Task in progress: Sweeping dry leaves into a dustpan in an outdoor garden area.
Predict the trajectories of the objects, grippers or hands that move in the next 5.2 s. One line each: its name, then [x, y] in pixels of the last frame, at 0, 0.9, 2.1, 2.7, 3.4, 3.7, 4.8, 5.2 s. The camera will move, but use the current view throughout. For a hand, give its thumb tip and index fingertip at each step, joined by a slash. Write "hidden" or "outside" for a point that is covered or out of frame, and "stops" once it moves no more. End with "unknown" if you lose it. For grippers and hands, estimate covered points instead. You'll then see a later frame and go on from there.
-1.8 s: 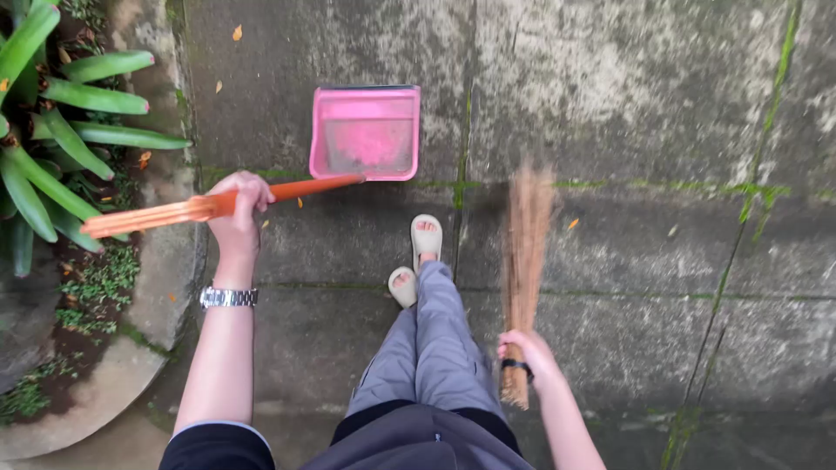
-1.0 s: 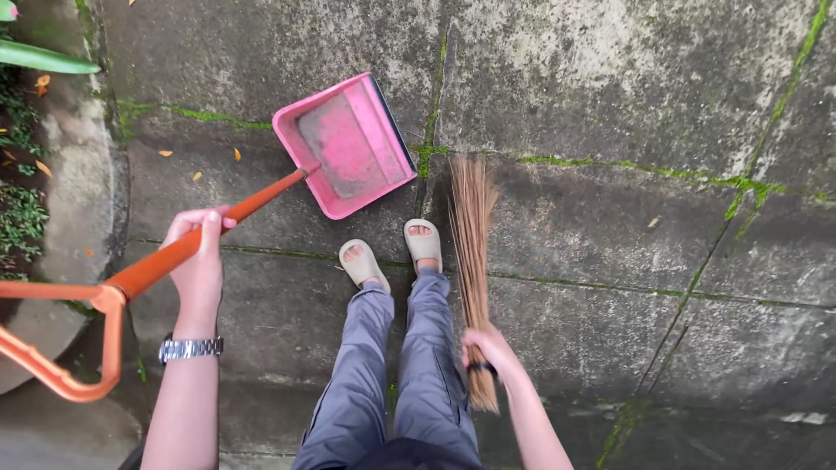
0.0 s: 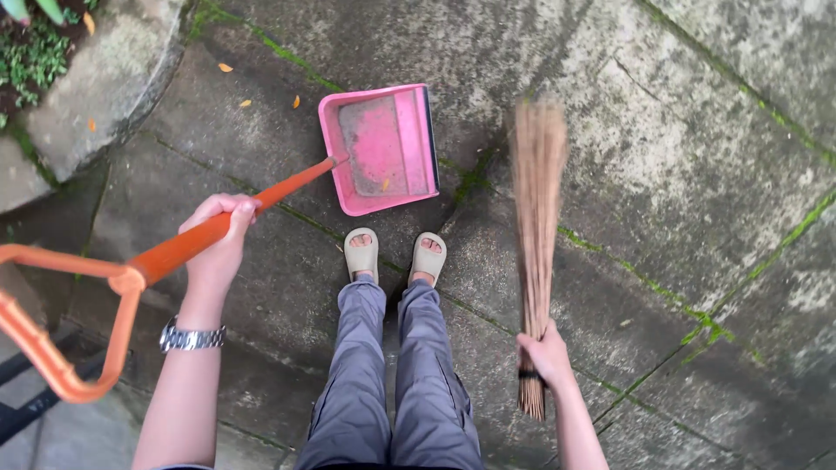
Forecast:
pink dustpan with long orange handle: [375, 150] [230, 234] [155, 350] [95, 298] [25, 191] [25, 199] [0, 239] outside
brown stick broom: [537, 255] [491, 243] [338, 334] [370, 145] [268, 164] [254, 51] [191, 169] [124, 163]
left hand: [249, 203]/[250, 214] [131, 326]/[139, 334] [113, 420]/[122, 418] [13, 414]/[38, 418] outside/[11, 289] outside/[20, 297] outside outside
right hand: [522, 338]/[533, 322] [491, 323]/[500, 310] [349, 382]/[354, 379] [394, 229]/[402, 226] [303, 207]/[319, 173] [298, 134]/[313, 128] [238, 211]/[244, 189] [184, 210]/[193, 193]

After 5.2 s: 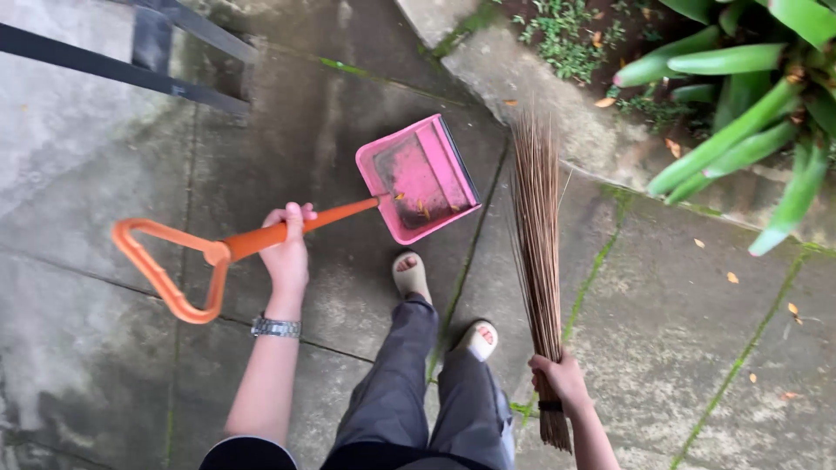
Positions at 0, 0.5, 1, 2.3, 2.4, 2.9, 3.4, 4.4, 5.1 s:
pink dustpan with long orange handle: [414, 180] [347, 47] outside outside outside outside [265, 3] [286, 2] outside
brown stick broom: [541, 272] [508, 99] [544, 1] [508, 12] outside [435, 39] [415, 54] [502, 57] [581, 21]
left hand: [294, 210]/[301, 223] [225, 89]/[239, 105] outside/[231, 19] outside outside [183, 18]/[193, 37] [168, 52]/[183, 70] [159, 71]/[172, 86] [238, 10]/[247, 26]
right hand: [532, 365]/[542, 360] [527, 190]/[551, 165] [561, 50]/[564, 38] [546, 82]/[557, 37] [532, 52]/[545, 2] [485, 89]/[487, 52] [459, 89]/[456, 65] [533, 138]/[549, 93] [590, 105]/[613, 66]

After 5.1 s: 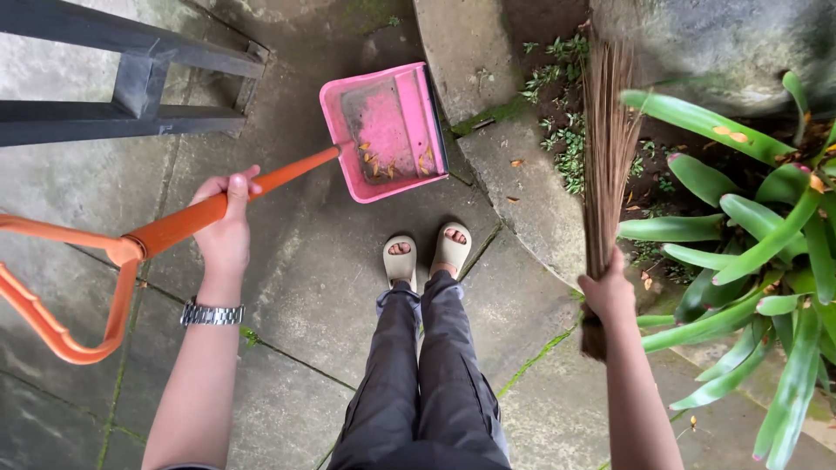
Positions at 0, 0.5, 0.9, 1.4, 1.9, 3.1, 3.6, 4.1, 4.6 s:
pink dustpan with long orange handle: [380, 134] [379, 134] [369, 137] [363, 136] [356, 132] [379, 147] [393, 165] [405, 208] [416, 210]
brown stick broom: [605, 189] [591, 189] [547, 238] [503, 234] [534, 162] [630, 233] [629, 275] [576, 299] [560, 296]
left hand: [240, 172]/[249, 185] [253, 162]/[261, 175] [256, 167]/[262, 181] [255, 166]/[262, 182] [254, 164]/[262, 178] [229, 205]/[235, 219] [245, 237]/[250, 251] [285, 272]/[290, 281] [304, 240]/[304, 246]
right hand: [582, 280]/[618, 246] [570, 293]/[607, 254] [552, 322]/[576, 282] [507, 311]/[534, 271] [534, 240]/[562, 198] [593, 316]/[637, 289] [587, 354]/[631, 332] [546, 366]/[581, 340] [545, 376]/[575, 341]

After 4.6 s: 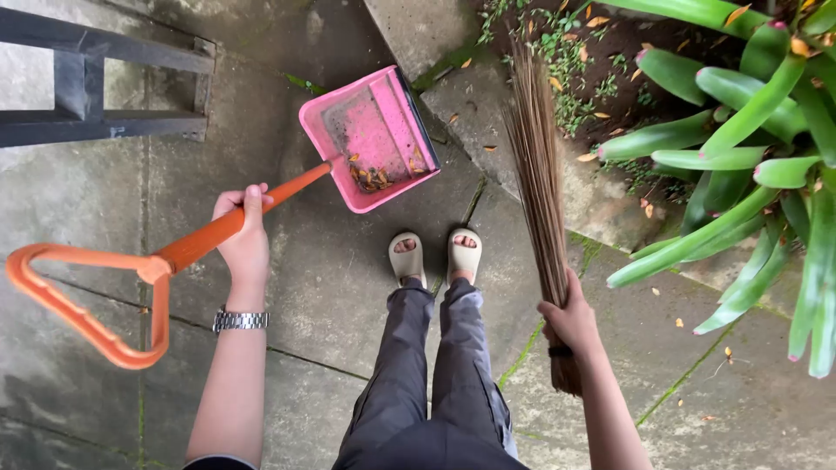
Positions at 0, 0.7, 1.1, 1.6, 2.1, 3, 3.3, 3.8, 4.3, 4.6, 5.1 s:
pink dustpan with long orange handle: [367, 142] [377, 130] [372, 128] [370, 126] [373, 125] [368, 126] [364, 124] [360, 123] [357, 129] [352, 130] [344, 130]
brown stick broom: [545, 219] [613, 184] [538, 190] [587, 159] [606, 165] [568, 164] [551, 173] [574, 112] [565, 163] [571, 129] [546, 161]
left hand: [252, 188]/[255, 197] [261, 162]/[263, 174] [256, 163]/[259, 175] [247, 170]/[251, 180] [251, 163]/[254, 174] [249, 159]/[254, 171] [249, 160]/[253, 171] [251, 167]/[255, 176] [252, 172]/[256, 183] stops
right hand: [543, 304]/[570, 264] [592, 275]/[623, 232] [555, 278]/[575, 225] [611, 235]/[622, 184] [629, 251]/[633, 198] [571, 239]/[590, 196] [576, 259]/[593, 204] [602, 190]/[596, 136] [586, 239]/[597, 185] [586, 221]/[601, 164] [564, 250]/[580, 198]

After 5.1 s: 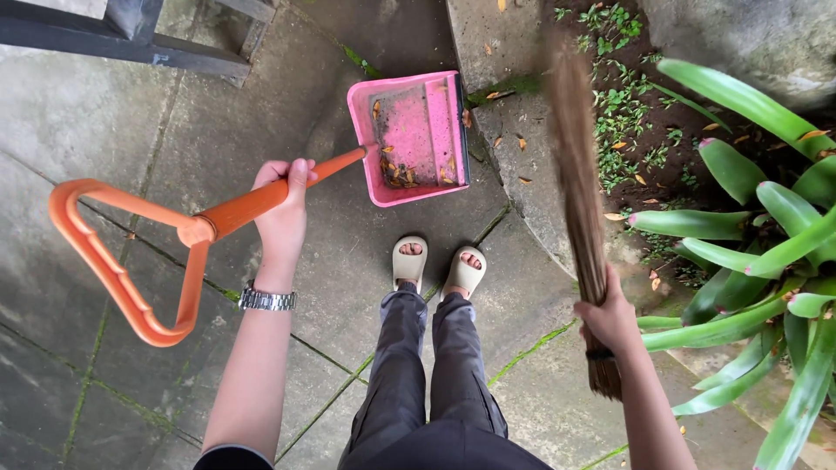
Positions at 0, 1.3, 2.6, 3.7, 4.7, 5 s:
pink dustpan with long orange handle: [405, 140] [393, 144] [347, 161] [303, 165] [309, 171] [328, 175]
brown stick broom: [584, 219] [543, 194] [444, 282] [413, 257] [395, 284] [434, 282]
left hand: [301, 161]/[301, 172] [305, 169]/[306, 179] [230, 166]/[233, 180] [190, 194]/[194, 206] [199, 183]/[203, 198] [186, 187]/[194, 201]
right hand: [577, 312]/[606, 265] [569, 287]/[587, 227] [422, 358]/[442, 324] [408, 319]/[427, 286] [390, 344]/[413, 309] [416, 376]/[447, 335]

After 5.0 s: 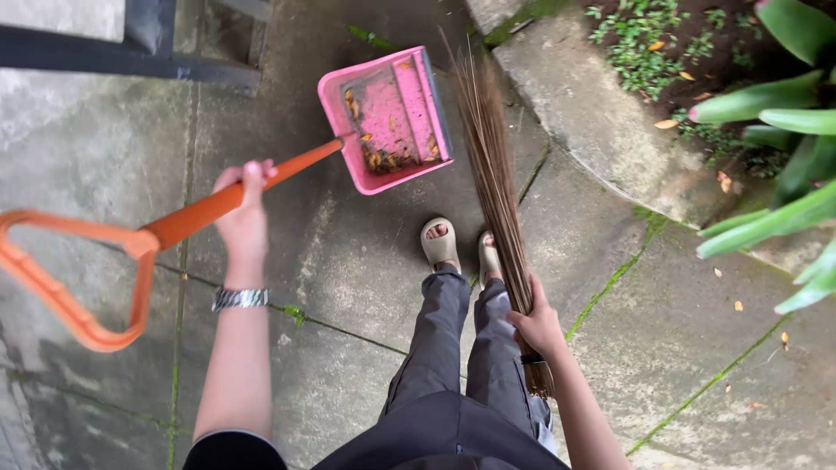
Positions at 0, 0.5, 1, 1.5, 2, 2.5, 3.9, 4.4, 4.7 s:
pink dustpan with long orange handle: [383, 123] [480, 150] [550, 168] [552, 171] [551, 175] [561, 188] [556, 199] stops
brown stick broom: [503, 222] [691, 160] [702, 237] [710, 204] [661, 200] [643, 243] [714, 250] [672, 259] [648, 245]
left hand: [251, 165]/[261, 179] [344, 217]/[349, 229] [435, 264]/[438, 271] [442, 263]/[443, 269] [451, 245]/[454, 251] [454, 252]/[456, 258] [437, 303]/[439, 309] [458, 260]/[461, 268] [465, 264]/[466, 272]
right hand: [511, 319]/[531, 273] [653, 247]/[701, 209] [716, 309]/[722, 260] [723, 281]/[738, 229] [663, 286]/[684, 240] [638, 313]/[649, 274] [663, 311]/[699, 287] [664, 342]/[694, 298] [641, 311]/[662, 270]

